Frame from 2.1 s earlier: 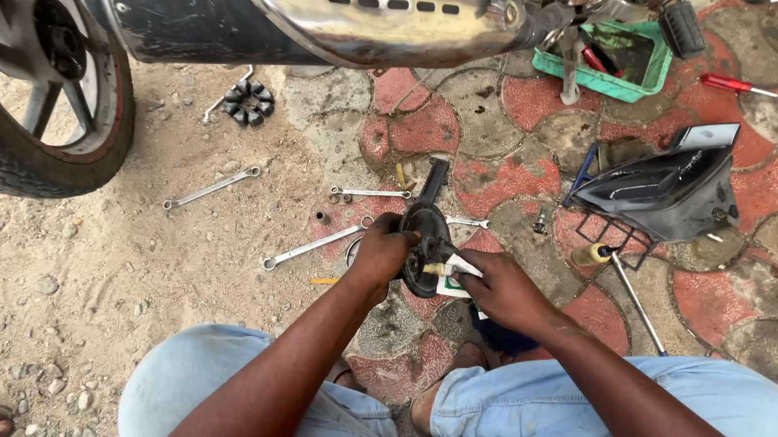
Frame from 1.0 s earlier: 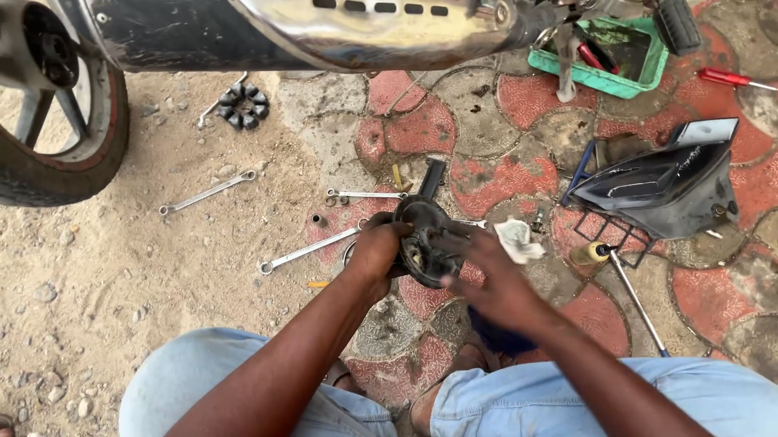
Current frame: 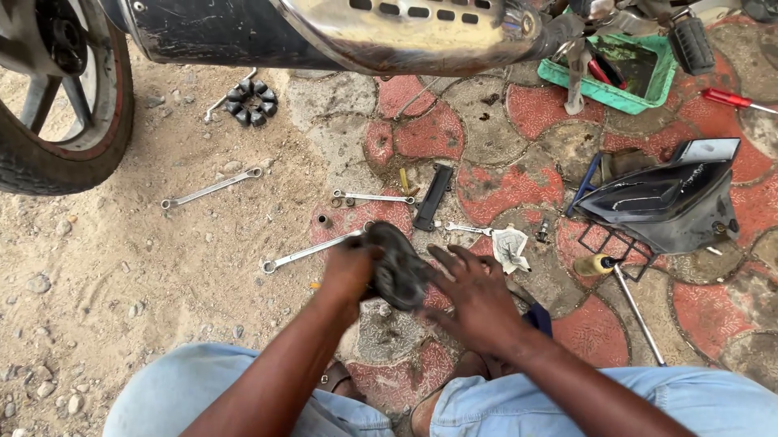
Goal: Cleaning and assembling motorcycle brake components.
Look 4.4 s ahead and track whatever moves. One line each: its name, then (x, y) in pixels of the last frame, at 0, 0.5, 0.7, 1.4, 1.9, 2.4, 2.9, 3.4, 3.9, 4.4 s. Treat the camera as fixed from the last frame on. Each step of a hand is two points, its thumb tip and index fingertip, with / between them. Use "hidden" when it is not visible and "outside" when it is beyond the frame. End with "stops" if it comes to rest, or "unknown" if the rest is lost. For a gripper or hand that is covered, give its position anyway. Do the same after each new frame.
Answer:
round black brake backing plate: (394, 265) (319, 161) (327, 172) (389, 180) (420, 203) (426, 245) (449, 275) (448, 272) (443, 283) (452, 274)
small wire spring: hidden hidden hidden (512, 282) (498, 294) (484, 258) (454, 256) (455, 258) stops
left hand: (378, 252)/(376, 243) (299, 156)/(293, 146) (317, 172)/(306, 159) (356, 143)/(352, 163) (404, 179)/(396, 180) (414, 205)/(402, 222) (453, 232)/(433, 243) (462, 235)/(439, 249) stops
right hand: (420, 316)/(418, 263) (379, 280)/(376, 270) (346, 316)/(341, 304) (512, 295)/(516, 287) (498, 301)/(505, 299) (486, 267)/(489, 260) (454, 268)/(455, 261) (461, 268)/(467, 255) (470, 271)/(469, 255) (458, 270)/(457, 269)

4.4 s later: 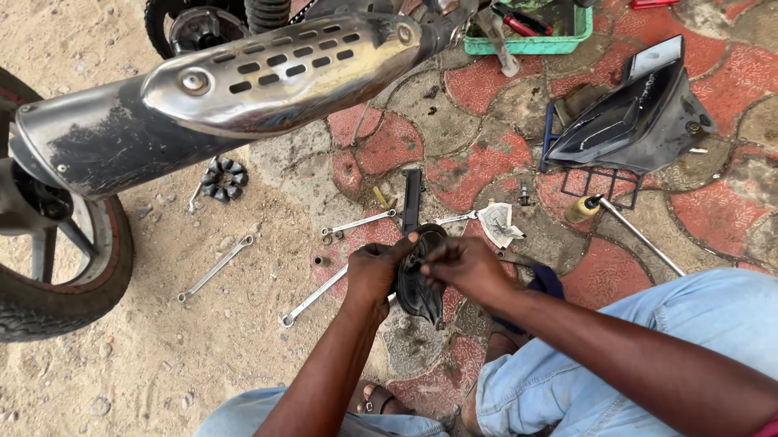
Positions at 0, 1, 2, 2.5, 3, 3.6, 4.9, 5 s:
round black brake backing plate: (421, 277) (423, 274) (429, 270) (419, 257) (413, 260) (413, 254) (510, 221) (506, 214)
short metal brake cam shaft: (524, 193) (524, 193) (524, 193) (521, 177) (408, 193) (375, 211) (327, 243) (329, 249)
small wire spring: (422, 263) (422, 255) (536, 232) (534, 231) (529, 229) hidden hidden hidden
left hand: (412, 237)/(399, 255) (414, 240)/(401, 254) (416, 240)/(407, 238) (426, 243)/(420, 219) (417, 224)/(403, 213) (402, 221)/(391, 221) (370, 239)/(366, 239) (370, 238)/(370, 235)
right hand: (427, 269)/(427, 269) (426, 261)/(428, 260) (545, 227)/(552, 225) (518, 192)/(533, 187) (426, 214)/(430, 184) (398, 273)/(437, 196) (512, 208)/(522, 208) (515, 198)/(506, 200)

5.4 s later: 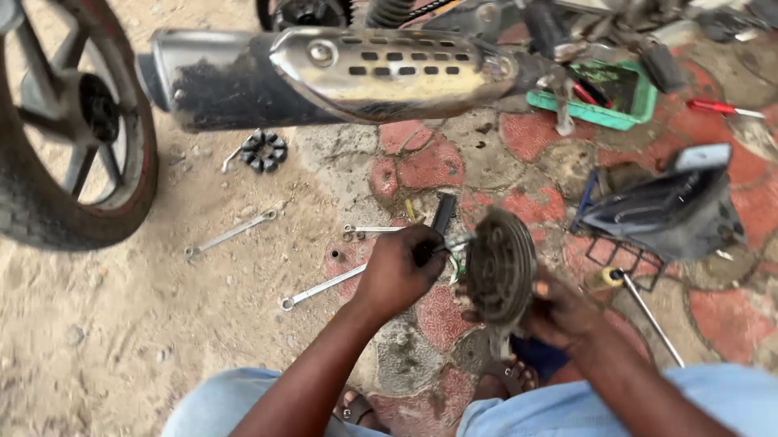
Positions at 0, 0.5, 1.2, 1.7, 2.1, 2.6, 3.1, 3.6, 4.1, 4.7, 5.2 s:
round black brake backing plate: (500, 269) (484, 275) (480, 293) (442, 268) (432, 260) (440, 251) (475, 261) (440, 243) (437, 240) (426, 232) (428, 226)
short metal brake cam shaft: (452, 245) (458, 255) (457, 271) (460, 246) (464, 251) (454, 216) hidden hidden hidden hidden hidden
left hand: (443, 257)/(439, 247) (444, 272)/(441, 261) (465, 285)/(450, 214) (444, 246)/(426, 220) (445, 245)/(433, 210) (435, 230)/(412, 228) (432, 222)/(438, 231) (433, 218)/(420, 192) (436, 226)/(413, 193) (412, 223)/(400, 183) (406, 222)/(410, 198)
right hand: (531, 292)/(483, 245) (528, 279)/(472, 263) (517, 319)/(476, 263) (499, 290)/(506, 219) (483, 318)/(467, 254) (447, 293)/(477, 224) (492, 274)/(525, 217) (462, 297)/(456, 244) (424, 330)/(449, 257) (443, 307)/(444, 270) (428, 311)/(428, 246)

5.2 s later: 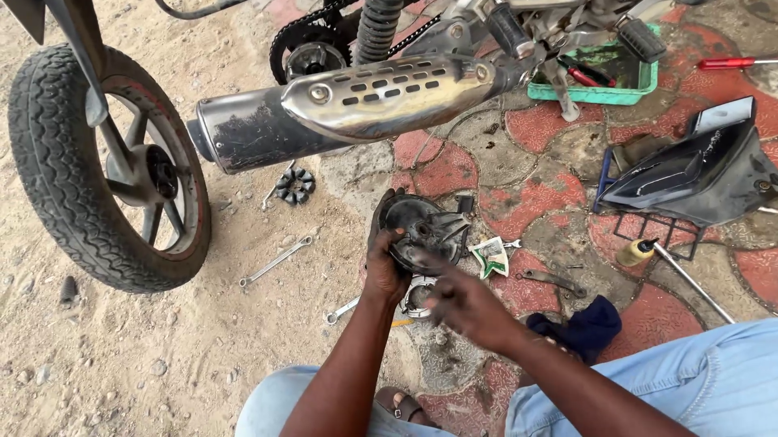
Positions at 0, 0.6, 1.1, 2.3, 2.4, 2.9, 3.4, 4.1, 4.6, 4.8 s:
round black brake backing plate: (421, 234) (414, 237) (410, 243) (437, 239) (441, 238) (490, 222) (490, 226) (489, 243) (480, 239) (482, 237)
left hand: (398, 233)/(402, 211) (381, 239)/(391, 193) (384, 237)/(387, 205) (417, 232)/(419, 198) (425, 233)/(424, 195) (470, 224)/(475, 175) (469, 227)/(481, 182) (468, 237)/(480, 196) (469, 230)/(471, 195) (477, 226)/(472, 194)
right hand: (420, 310)/(417, 252) (398, 335)/(412, 256) (394, 326)/(406, 254) (510, 253)/(511, 250) (508, 234)/(508, 227) (483, 255)/(477, 247) (481, 255)/(482, 245) (482, 271)/(476, 253) (487, 267)/(482, 246) (487, 263)/(484, 250)

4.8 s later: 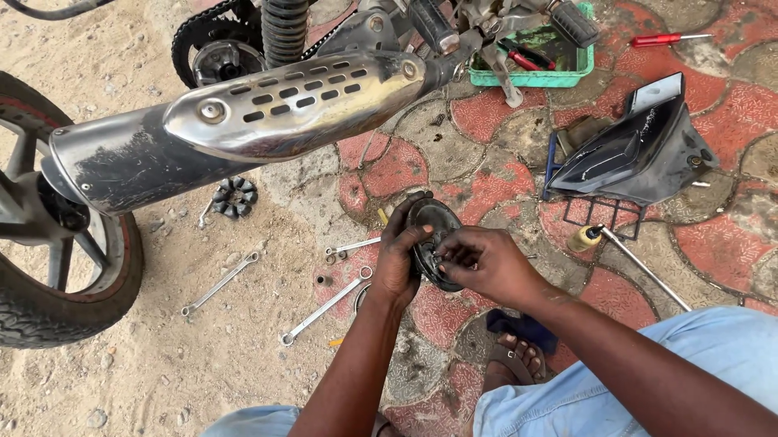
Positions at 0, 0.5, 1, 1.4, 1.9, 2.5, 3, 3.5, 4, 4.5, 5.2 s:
round black brake backing plate: (436, 244) (443, 251) (441, 251) (436, 263) (367, 209) (388, 221) (415, 241) (429, 249) (425, 247) (433, 242) (428, 247)
small dark metal washer: hidden hidden hidden hidden hidden hidden (466, 239) (457, 233) (453, 230) (435, 256) (432, 261)
left hand: (429, 233)/(423, 196) (424, 235)/(429, 201) (434, 232)/(433, 205) (425, 227)/(435, 212) (331, 190)/(345, 177) (345, 203)/(369, 193) (390, 222)/(404, 206) (407, 228)/(421, 223) (403, 227)/(414, 217) (409, 229)/(427, 221) (408, 228)/(420, 215)
right hand: (444, 271)/(441, 256) (445, 275)/(440, 261) (454, 278)/(448, 260) (441, 280)/(435, 261) (545, 193)/(545, 187) (513, 256)/(515, 248) (477, 229)/(465, 230) (458, 241)/(456, 234) (465, 238)/(456, 223) (445, 257)/(439, 248) (440, 269)/(440, 260)

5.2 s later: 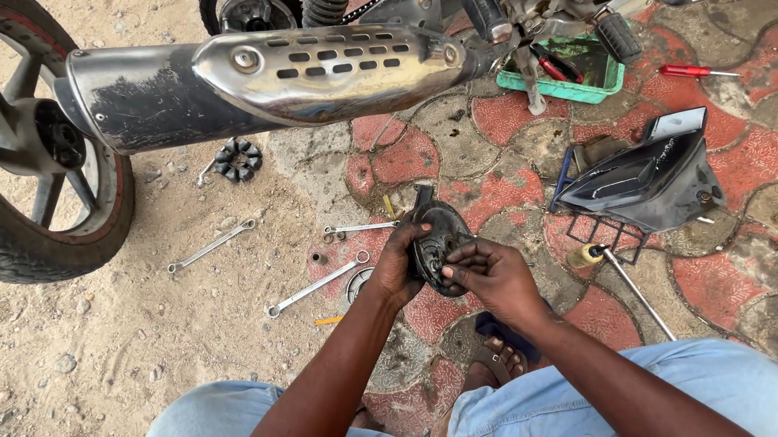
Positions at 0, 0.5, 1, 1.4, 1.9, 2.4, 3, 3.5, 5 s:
round black brake backing plate: (440, 248) (442, 247) (439, 247) (441, 261) (440, 266) (436, 266) (434, 264) (441, 229) (457, 215)
left hand: (424, 226)/(435, 215) (429, 232)/(436, 207) (429, 232)/(432, 202) (446, 228)/(438, 218) (451, 227)/(433, 230) (451, 232)/(432, 224) (448, 226)/(433, 223) (426, 228)/(425, 192) (418, 221)/(425, 171)
right hand: (449, 272)/(450, 263) (446, 282)/(448, 261) (456, 280)/(450, 263) (459, 278)/(455, 267) (466, 258)/(459, 258) (456, 274)/(457, 265) (457, 258)/(458, 266) (450, 270)/(454, 248) (442, 268)/(451, 252)

